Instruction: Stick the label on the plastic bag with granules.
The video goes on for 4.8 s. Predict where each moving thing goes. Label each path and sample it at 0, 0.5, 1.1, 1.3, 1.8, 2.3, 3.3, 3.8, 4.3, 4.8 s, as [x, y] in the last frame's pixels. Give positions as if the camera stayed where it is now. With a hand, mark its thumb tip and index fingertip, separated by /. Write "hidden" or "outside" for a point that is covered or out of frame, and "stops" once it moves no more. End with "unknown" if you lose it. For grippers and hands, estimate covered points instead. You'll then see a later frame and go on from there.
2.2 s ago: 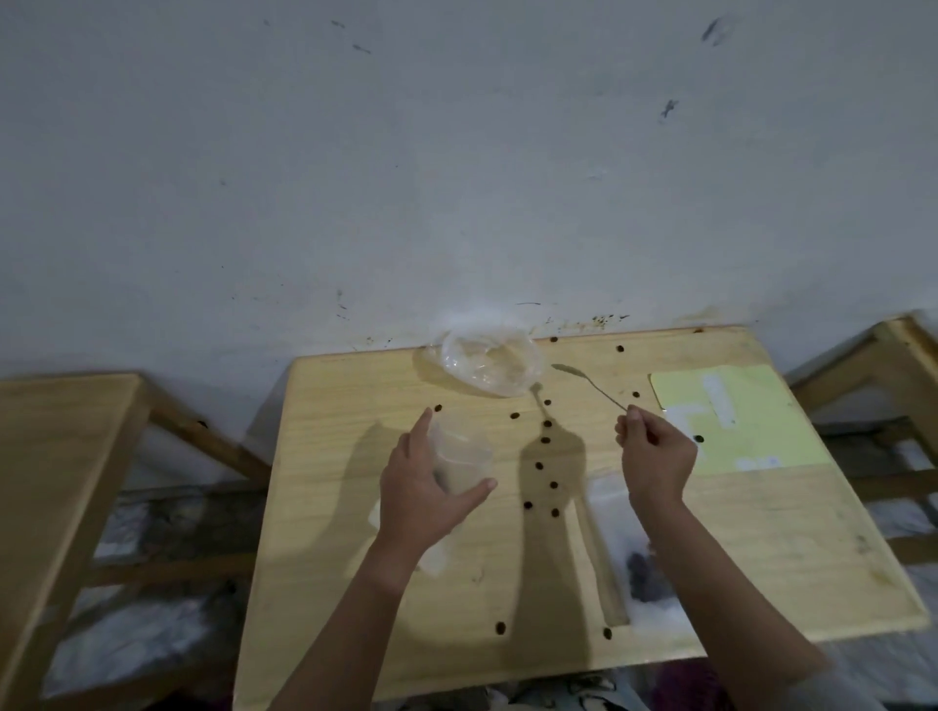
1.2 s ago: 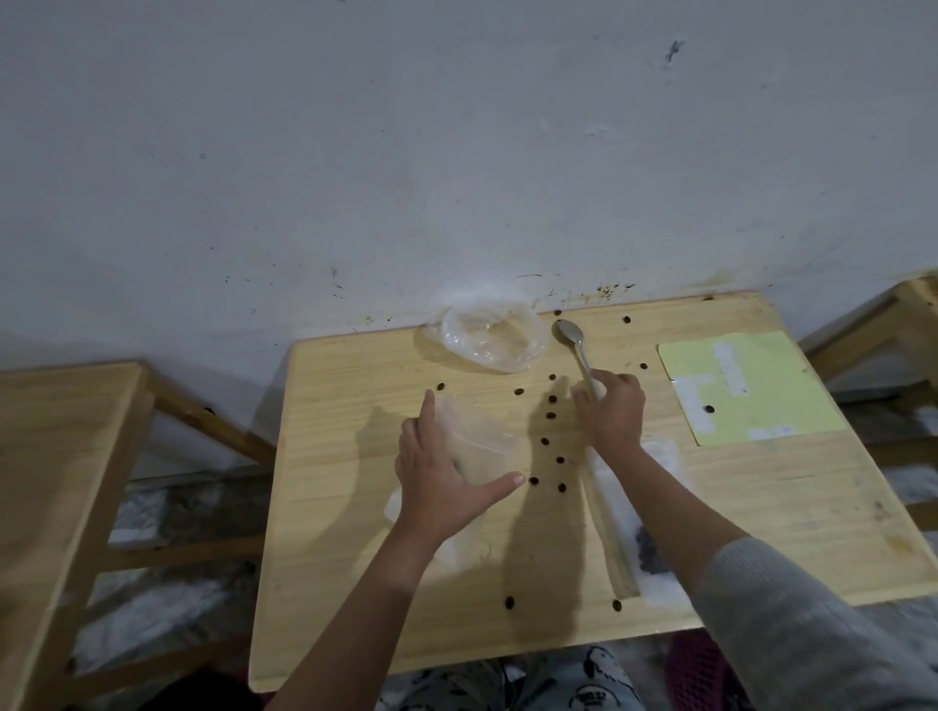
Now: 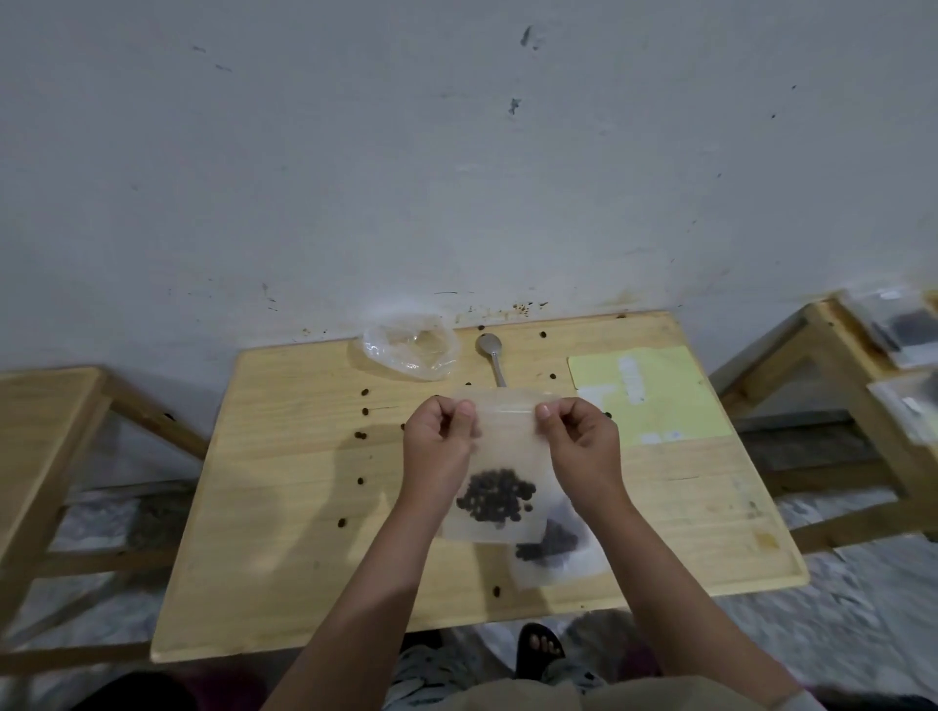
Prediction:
zip bag of black granules: [498, 469] [551, 464] [562, 458] [582, 458] [575, 458] [569, 455] [602, 455] [593, 466] [461, 437] [294, 390]
small white label: hidden hidden hidden hidden hidden [627, 357] [583, 403] [575, 416] [447, 386] [295, 357]
left hand: [464, 403]/[471, 418] [543, 414]/[542, 413] [542, 404]/[549, 405] [560, 421]/[555, 413] [550, 425]/[545, 391] [540, 428]/[542, 403] [588, 410]/[584, 392] [577, 419]/[572, 407] [432, 397]/[434, 381] [277, 403]/[265, 367]
right hand: [540, 406]/[540, 421] [559, 411]/[562, 410] [588, 403]/[581, 410] [608, 394]/[604, 414] [643, 368]/[645, 378] [643, 360]/[635, 362] [598, 396]/[615, 396] [593, 411]/[612, 412] [482, 404]/[476, 387] [312, 389]/[314, 367]

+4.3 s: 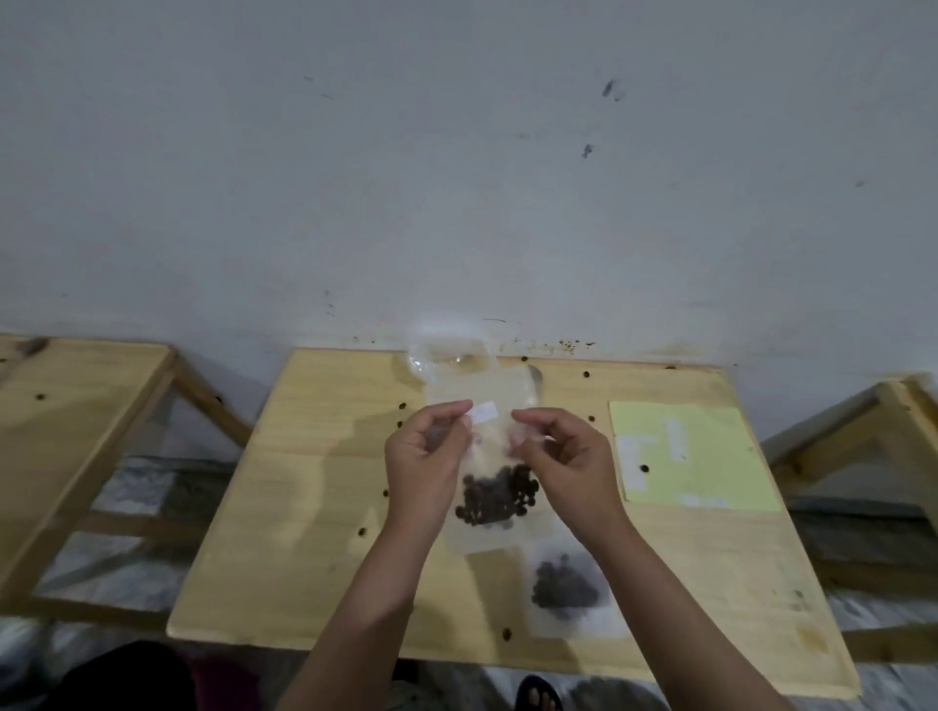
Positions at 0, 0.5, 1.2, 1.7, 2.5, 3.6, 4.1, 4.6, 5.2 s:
zip bag of black granules: [490, 465] [338, 394] [323, 387] stops
zip bag of black granules: [566, 575] [566, 575] [566, 575] [566, 575] [587, 530] [604, 467] [618, 470] [604, 492] [571, 488]
small white label: [482, 412] [342, 362] [326, 362] stops
small white label: hidden hidden hidden hidden hidden [668, 409] [605, 442] [583, 461] [559, 451]
left hand: [467, 420]/[472, 405] [318, 403]/[312, 367] [321, 405]/[308, 377] [505, 488]/[499, 465] [552, 495]/[552, 467] [576, 452]/[571, 417] [595, 447]/[588, 412] [592, 459]/[574, 439] [554, 453]/[559, 432]
right hand: [515, 435]/[512, 417] [352, 394]/[357, 374] [344, 397]/[362, 369] [563, 481]/[577, 463] [612, 490]/[624, 481] [692, 410]/[689, 411] [618, 434]/[639, 434] [600, 451]/[624, 456] [581, 442]/[586, 429]

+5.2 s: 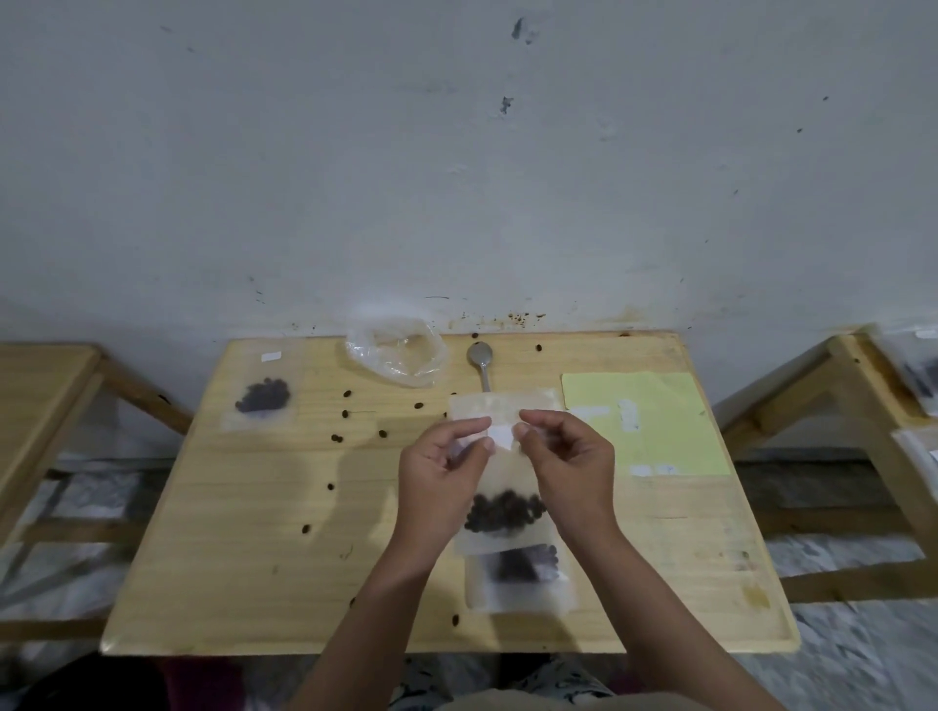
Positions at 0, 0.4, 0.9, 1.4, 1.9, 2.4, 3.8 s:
zip bag of black granules: [506, 476] [335, 424] [263, 391] [259, 378] [265, 384] stops
zip bag of black granules: [520, 566] [520, 566] [520, 566] [520, 566] [512, 536] [517, 520] [533, 489]
small white label: [500, 435] [335, 377] [266, 363] [264, 352] stops
left hand: [489, 440]/[490, 419] [318, 409]/[304, 373] [241, 406]/[229, 382] [264, 391]/[257, 374] [475, 514]/[471, 491] [493, 501]/[488, 478] [499, 465]/[499, 431]
right hand: [516, 427]/[519, 413] [359, 439]/[358, 396] [268, 400]/[296, 375] [304, 391]/[315, 371] [540, 516]/[565, 495] [546, 507]/[558, 482] [645, 403]/[640, 398]

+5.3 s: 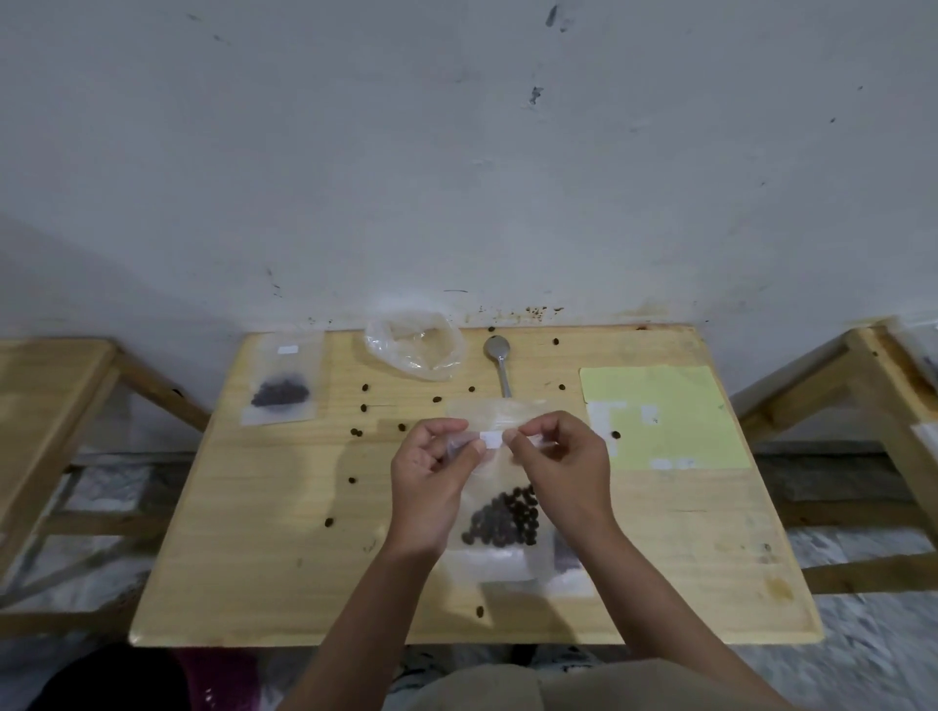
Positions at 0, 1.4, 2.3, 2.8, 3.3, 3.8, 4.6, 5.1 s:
zip bag of black granules: [498, 491] [275, 369] stops
zip bag of black granules: [564, 557] [564, 557] [539, 525] [549, 503] [573, 480] [566, 487] [569, 481] [553, 484]
small white label: [491, 438] [281, 343] stops
small white label: hidden hidden hidden hidden hidden hidden [576, 431] [542, 432]
left hand: [481, 444]/[468, 426] [280, 390]/[262, 369] [521, 512]/[507, 484] [524, 483]/[534, 449] [536, 464]/[545, 427] [529, 472]/[540, 433] [548, 454]/[549, 417] [544, 444]/[535, 425]
right hand: [507, 430]/[520, 435] [310, 380]/[326, 356] [570, 510]/[580, 484] [619, 451]/[624, 436] [658, 410]/[658, 411] [660, 409]/[662, 407] [588, 429]/[604, 432] [549, 425]/[567, 428]

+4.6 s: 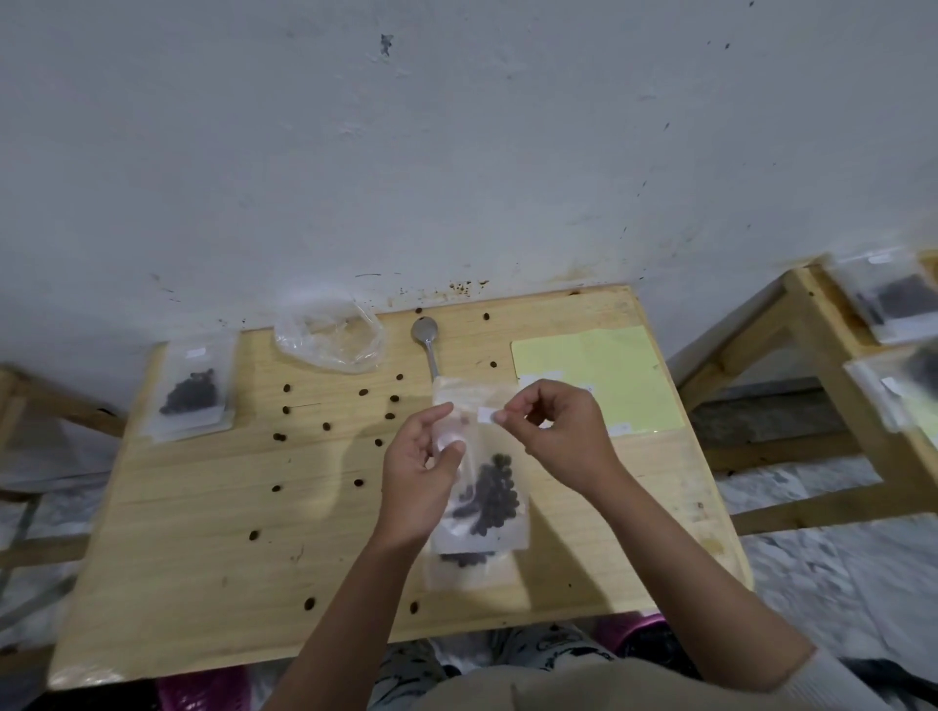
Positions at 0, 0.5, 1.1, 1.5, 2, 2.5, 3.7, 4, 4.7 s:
zip bag of black granules: [482, 469] [458, 477] [279, 451] [185, 410] [190, 377] stops
zip bag of black granules: [467, 563] [467, 563] [467, 563] [467, 563] [467, 563] [458, 510] [478, 474] [481, 468] [462, 489]
small white label: [488, 415] [451, 421] [285, 399] [182, 374] [191, 349] stops
small white label: hidden [570, 391] hidden hidden hidden hidden hidden [562, 388] [466, 443]
left hand: [459, 443]/[455, 405] [447, 436]/[435, 417] [258, 411]/[248, 388] [174, 434]/[164, 407] [173, 396]/[162, 373] [401, 501]/[401, 473] [450, 470]/[446, 435] [461, 456]/[456, 422] [461, 452]/[451, 443]
right hand: [495, 413]/[510, 416] [452, 415]/[467, 417] [306, 414]/[303, 393] [202, 391]/[216, 365] [208, 379]/[228, 352] [483, 492]/[504, 461] [600, 387]/[597, 388] [565, 386]/[570, 399] [474, 440]/[485, 446]

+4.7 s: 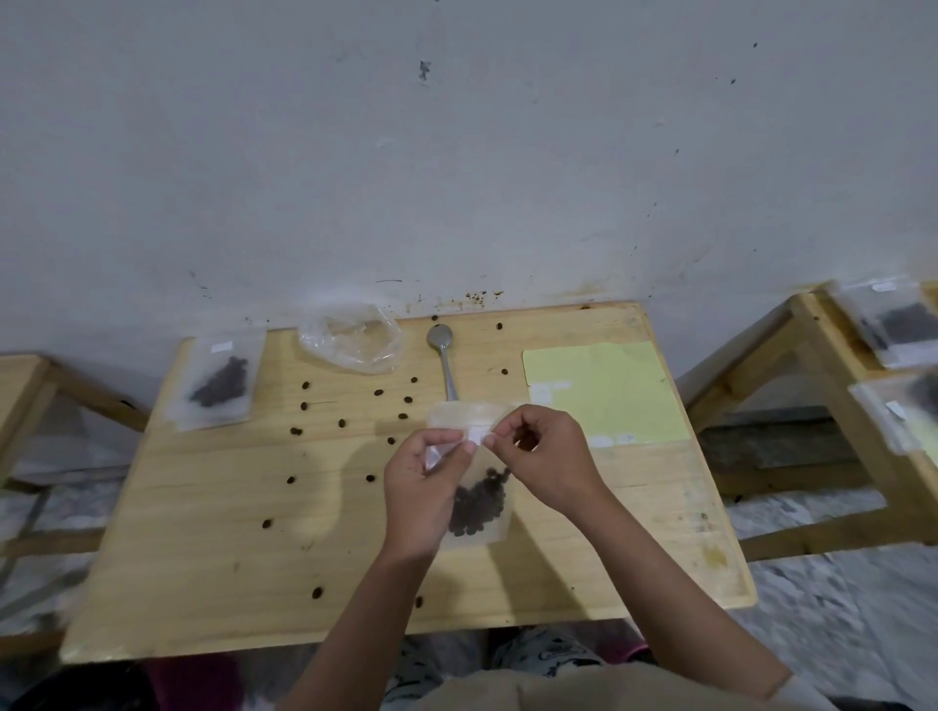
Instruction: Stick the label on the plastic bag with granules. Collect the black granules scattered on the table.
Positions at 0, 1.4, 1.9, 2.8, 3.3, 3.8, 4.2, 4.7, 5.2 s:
zip bag of black granules: [473, 481] [199, 376] [206, 371] stops
small white label: [479, 435] [198, 341] [203, 336] stops
left hand: [474, 445]/[464, 436] [172, 407]/[165, 386] [185, 395]/[177, 374] [247, 499]/[246, 463] stops
right hand: [486, 435]/[497, 440] [208, 381]/[228, 359] [224, 381]/[241, 358] [306, 589]/[325, 568] [346, 571]/[349, 558] [406, 597]/[414, 600] [399, 588]/[414, 607] [352, 523]/[350, 518] [265, 522]/[270, 510]

